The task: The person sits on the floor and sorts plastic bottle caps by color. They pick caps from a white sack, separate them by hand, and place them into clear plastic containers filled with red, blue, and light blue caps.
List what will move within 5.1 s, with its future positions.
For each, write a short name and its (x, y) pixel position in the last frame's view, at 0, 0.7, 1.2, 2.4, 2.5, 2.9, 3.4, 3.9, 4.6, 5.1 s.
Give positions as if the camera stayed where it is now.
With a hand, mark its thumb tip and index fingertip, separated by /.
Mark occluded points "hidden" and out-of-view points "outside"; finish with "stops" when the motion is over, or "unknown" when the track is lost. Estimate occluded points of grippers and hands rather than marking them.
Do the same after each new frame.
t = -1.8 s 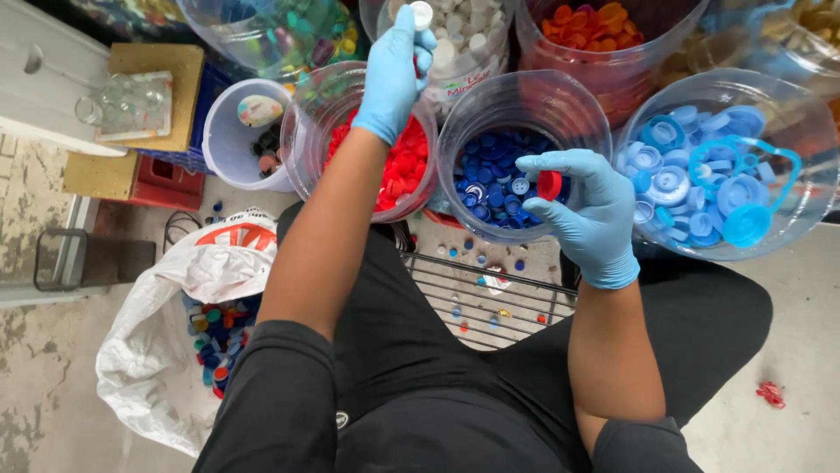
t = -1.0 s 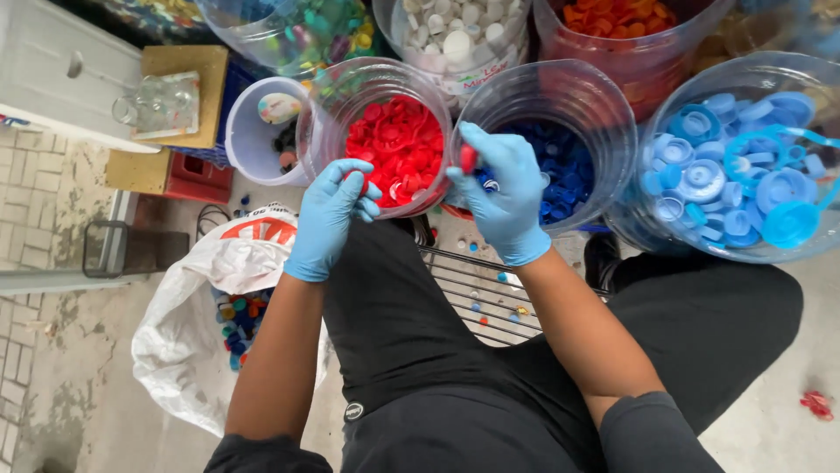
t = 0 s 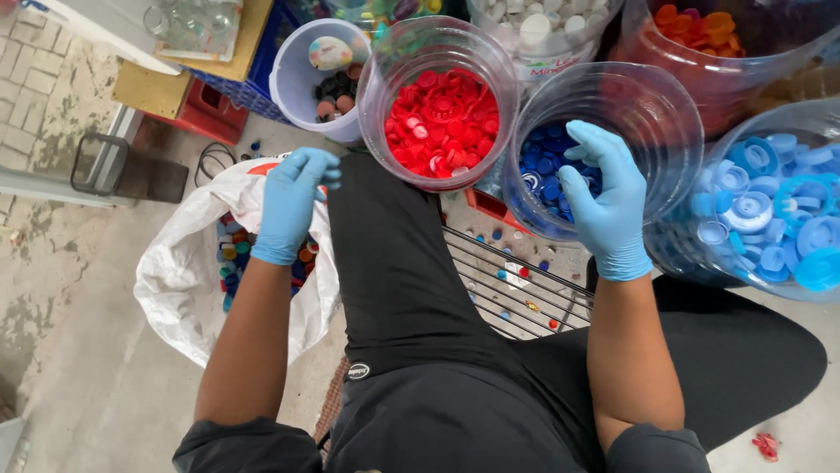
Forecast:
handful of mixed bottle caps: hidden hidden hidden (259, 263) (261, 262) (265, 261) (242, 266) (236, 275) (258, 286) (256, 281)
round red cap: hidden hidden hidden hidden hidden hidden (241, 251) (239, 258) (259, 263) (252, 254)
left hand: (324, 156)/(333, 159) (324, 246)/(314, 236) (321, 237)/(318, 231) (253, 244)/(253, 247) (253, 242)/(252, 245) (250, 240)/(246, 246) (234, 245)/(234, 256) (223, 250)/(233, 256) (250, 255)/(264, 267) (245, 256)/(259, 260)
right hand: (562, 167)/(570, 128) (486, 289)/(490, 255) (480, 285)/(493, 251) (488, 286)/(499, 252) (487, 287)/(498, 253) (487, 287)/(500, 252) (492, 286)/(502, 253) (412, 243)/(400, 228) (263, 273)/(241, 256) (252, 252)/(238, 241)

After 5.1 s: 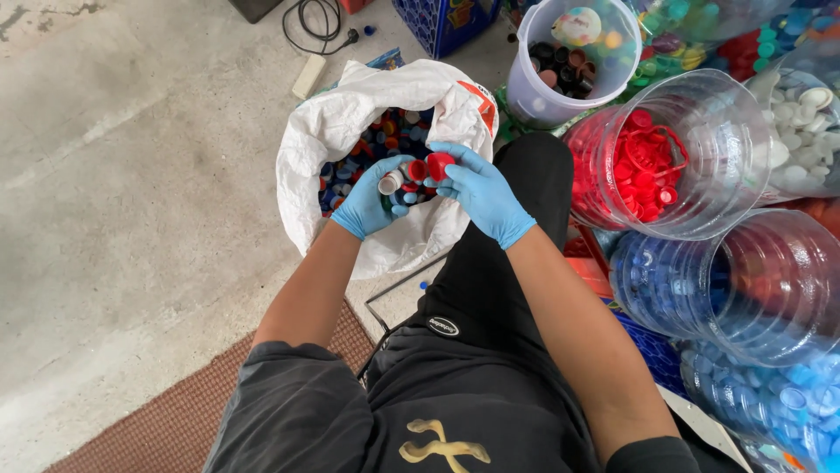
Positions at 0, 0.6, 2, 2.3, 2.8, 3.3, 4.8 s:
handful of mixed bottle caps: (398, 185) (410, 194) (365, 165) (374, 164) (407, 185) (410, 186) (398, 173)
round red cap: (440, 166) (439, 168) (414, 158) hidden hidden hidden hidden
red-orange bottle cap: hidden hidden hidden hidden (417, 170) (423, 176) outside
dark green bottle cap: hidden hidden (364, 175) (371, 181) hidden hidden (391, 191)
left hand: (408, 156)/(414, 168) (430, 163)/(429, 164) (357, 138)/(365, 139) (367, 138)/(380, 145) (412, 151)/(419, 157) (413, 157)/(430, 159) (394, 153)/(400, 154)
right hand: (445, 164)/(433, 143) (428, 184)/(432, 146) (433, 191)/(435, 132) (438, 192)/(430, 156) (424, 177)/(424, 153) (421, 184)/(418, 163) (820, 166)/outside

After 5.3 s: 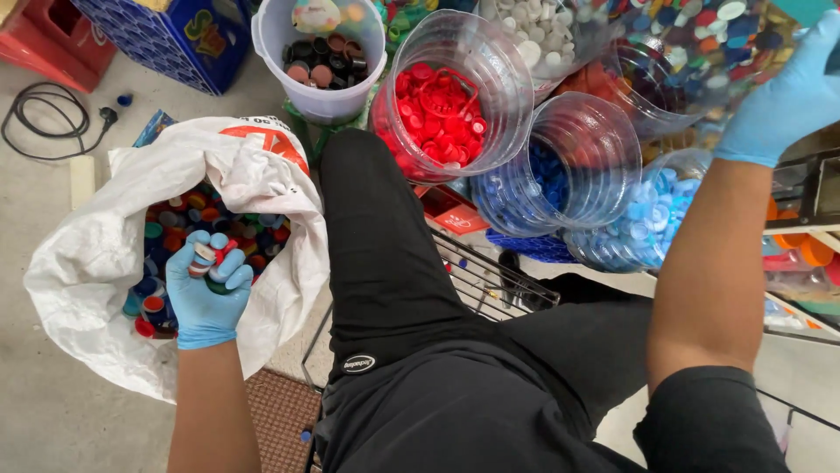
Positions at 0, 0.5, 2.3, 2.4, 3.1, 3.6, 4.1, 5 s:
handful of mixed bottle caps: (214, 260) (229, 249) (244, 249) (243, 252) (263, 248) (276, 249) (257, 256) (261, 244)
red bottle cap: (224, 250) (236, 233) (245, 230) (245, 234) (263, 229) (282, 225) (398, 112) hidden
dark green bottle cap: (218, 282) (233, 270) (245, 268) (243, 273) (263, 268) (278, 270) (258, 273) (266, 267)
left hand: (195, 245)/(200, 241) (214, 233)/(215, 218) (227, 232)/(235, 212) (230, 232)/(235, 219) (255, 226)/(258, 210) (274, 228)/(276, 205) (252, 233)/(253, 225) (253, 216)/(257, 211)

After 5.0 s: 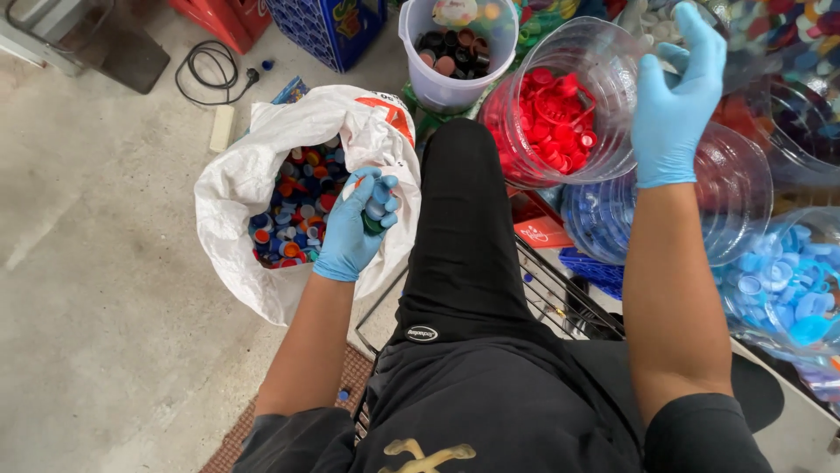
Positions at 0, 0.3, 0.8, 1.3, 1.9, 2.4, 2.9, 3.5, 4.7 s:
handful of mixed bottle caps: (373, 204) (461, 185) (671, 234) (681, 247) (646, 241) (623, 225) (608, 223) (634, 245) (646, 235)
white bottle cap: hidden hidden hidden (695, 232) (679, 235) (731, 164) hidden hidden hidden
orange bottle cap: hidden hidden hidden hidden hidden (641, 207) (628, 205) (776, 167) hidden
white bottle cap: hidden hidden hidden hidden hidden hidden hidden (642, 233) (751, 193)
dark green bottle cap: (371, 225) (454, 208) (654, 248) (666, 257) (632, 248) (604, 240) (593, 243) (621, 255) (638, 237)
light blue bottle cap: hidden hidden hidden hidden hidden hidden hidden (634, 251) (651, 234)
left hand: (372, 177)/(377, 174) (471, 160)/(475, 158) (698, 213)/(696, 213) (717, 225)/(720, 230) (669, 227)/(662, 229) (646, 194)/(651, 206) (632, 192)/(644, 208) (661, 214)/(663, 227) (664, 174)/(677, 205)
right hand: (651, 59)/(677, 13) (523, 175)/(530, 142) (785, 238)/(826, 217) outside (685, 241)/(710, 220) (708, 169)/(734, 143) (756, 71)/(772, 41) (778, 164)/(774, 159) (737, 196)/(758, 170)

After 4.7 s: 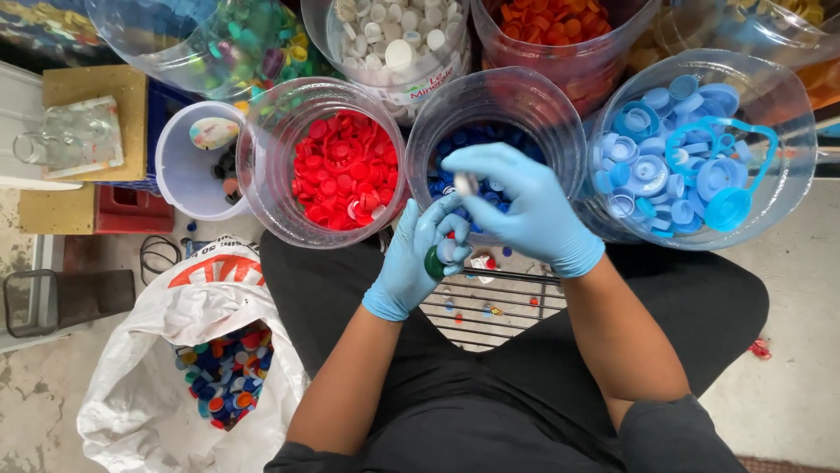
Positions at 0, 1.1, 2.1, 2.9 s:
light blue bottle cap: (448, 250) hidden (494, 154) hidden
left hand: (407, 195)/(465, 194) (467, 273)/(464, 290) (458, 272)/(463, 286) (452, 262)/(457, 280)
right hand: (457, 193)/(449, 161) (425, 68)/(416, 63) (503, 163)/(494, 150) (440, 33)/(445, 23)

